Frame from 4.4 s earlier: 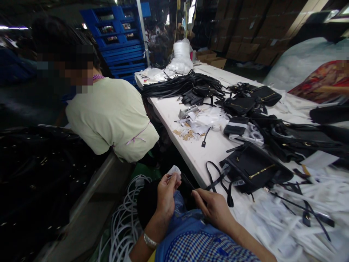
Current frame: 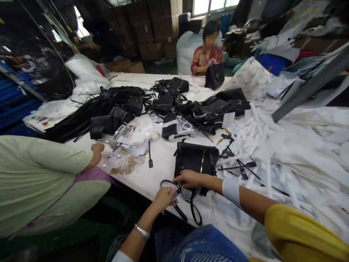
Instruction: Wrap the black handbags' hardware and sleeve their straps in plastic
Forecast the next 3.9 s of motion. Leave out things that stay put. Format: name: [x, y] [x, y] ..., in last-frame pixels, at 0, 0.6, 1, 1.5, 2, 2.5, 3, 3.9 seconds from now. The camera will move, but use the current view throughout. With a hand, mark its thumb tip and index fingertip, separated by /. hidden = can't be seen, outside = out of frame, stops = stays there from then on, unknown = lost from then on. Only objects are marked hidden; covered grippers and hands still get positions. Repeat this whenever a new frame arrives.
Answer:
translucent plastic strap sleeve: [174, 195] [183, 187] [183, 198] [188, 203] [187, 210] [189, 205] [179, 193] [160, 204]
left hand: [177, 187]/[177, 198] [180, 176]/[181, 182] [169, 214]/[169, 228] [155, 251]/[155, 261] outside outside [140, 257]/outside [113, 260]/[119, 261]
right hand: [182, 189]/[172, 183] [177, 191]/[180, 197] [182, 190]/[186, 197] [185, 210]/[186, 206] [169, 253]/[172, 251] outside [174, 222]/[173, 210] [192, 171]/[193, 170]

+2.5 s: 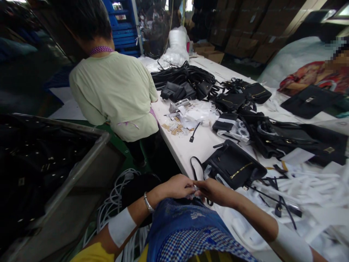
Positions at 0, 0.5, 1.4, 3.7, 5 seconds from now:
black handbag with gold zipper: [236, 164] [236, 164] [234, 165] [255, 163] [255, 163]
translucent plastic strap sleeve: [195, 191] [192, 177] [173, 172] [197, 136] [197, 136]
translucent plastic strap sleeve: hidden hidden hidden outside [123, 171]
left hand: [195, 190]/[192, 197] [183, 176]/[179, 182] [162, 167]/[159, 171] [239, 191]/[235, 183] [137, 162]/[136, 160]
right hand: [197, 193]/[191, 190] [210, 180]/[208, 175] [237, 164]/[236, 165] outside/[329, 261] [196, 182]/[198, 178]

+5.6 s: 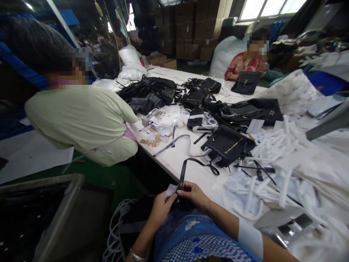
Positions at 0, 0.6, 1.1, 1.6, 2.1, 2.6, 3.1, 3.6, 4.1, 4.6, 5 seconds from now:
translucent plastic strap sleeve: [171, 192] [161, 208] [164, 208] [168, 206] [171, 205] [172, 215] [174, 205] [174, 210] [174, 204] [177, 197] [177, 202]
left hand: [178, 194]/[179, 195] [168, 197]/[172, 201] [165, 198]/[169, 200] [168, 201]/[165, 204] [172, 198]/[173, 199] [174, 203]/[176, 207] [177, 192]/[178, 195] [176, 197]/[175, 203] [182, 188]/[181, 192] [181, 196]/[181, 189] [179, 189]/[181, 191]
right hand: [179, 192]/[178, 191] [180, 189]/[177, 189] [176, 196]/[173, 197] [191, 175]/[188, 175] [186, 184]/[184, 187] [188, 174]/[182, 178] [185, 181]/[181, 185] [187, 179]/[185, 182] [189, 179]/[185, 177] [186, 178]/[187, 183] [186, 178]/[185, 182]

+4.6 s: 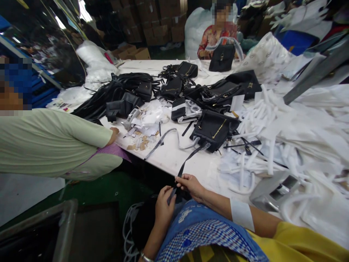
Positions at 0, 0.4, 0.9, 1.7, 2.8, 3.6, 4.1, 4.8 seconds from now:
translucent plastic strap sleeve: [171, 198] [172, 203] [173, 198] [176, 191] [188, 173] [196, 173] [195, 170] [194, 165]
right hand: [176, 177]/[179, 181] [176, 177]/[177, 181] [182, 170]/[181, 172] [187, 163]/[186, 165] [200, 144]/[196, 147] [199, 154]/[195, 155] [201, 151]/[200, 155] [205, 144]/[205, 149]

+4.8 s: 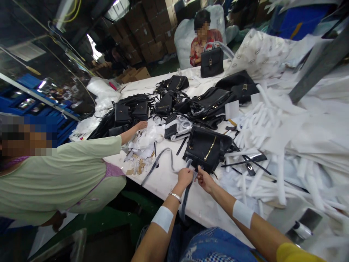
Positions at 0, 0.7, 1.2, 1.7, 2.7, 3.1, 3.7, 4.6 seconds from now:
black handbag with gold zipper: [206, 148] [206, 148] [206, 148] [206, 148] [197, 150] [199, 167] [195, 160] [195, 168]
translucent plastic strap sleeve: [187, 193] [190, 187] [192, 183] [184, 185] [160, 127] [187, 118] [194, 159] [177, 175]

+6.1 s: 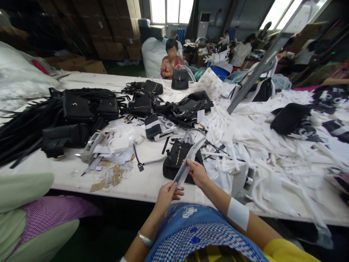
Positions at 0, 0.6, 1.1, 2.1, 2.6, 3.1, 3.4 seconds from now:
translucent plastic strap sleeve: [184, 171] [185, 177] [178, 179] [184, 175] [209, 176] [200, 161] [208, 158]
left hand: [178, 182]/[181, 188] [180, 194]/[180, 202] [172, 214]/[173, 219] [186, 198]/[184, 200] [200, 188]/[199, 188] [192, 171]/[191, 169] [206, 165]/[208, 167]
right hand: [187, 160]/[186, 161] [190, 157]/[188, 157] [190, 145]/[188, 145] [184, 174]/[181, 181] [212, 182]/[202, 175] [213, 153]/[209, 156] [209, 161]/[201, 167]

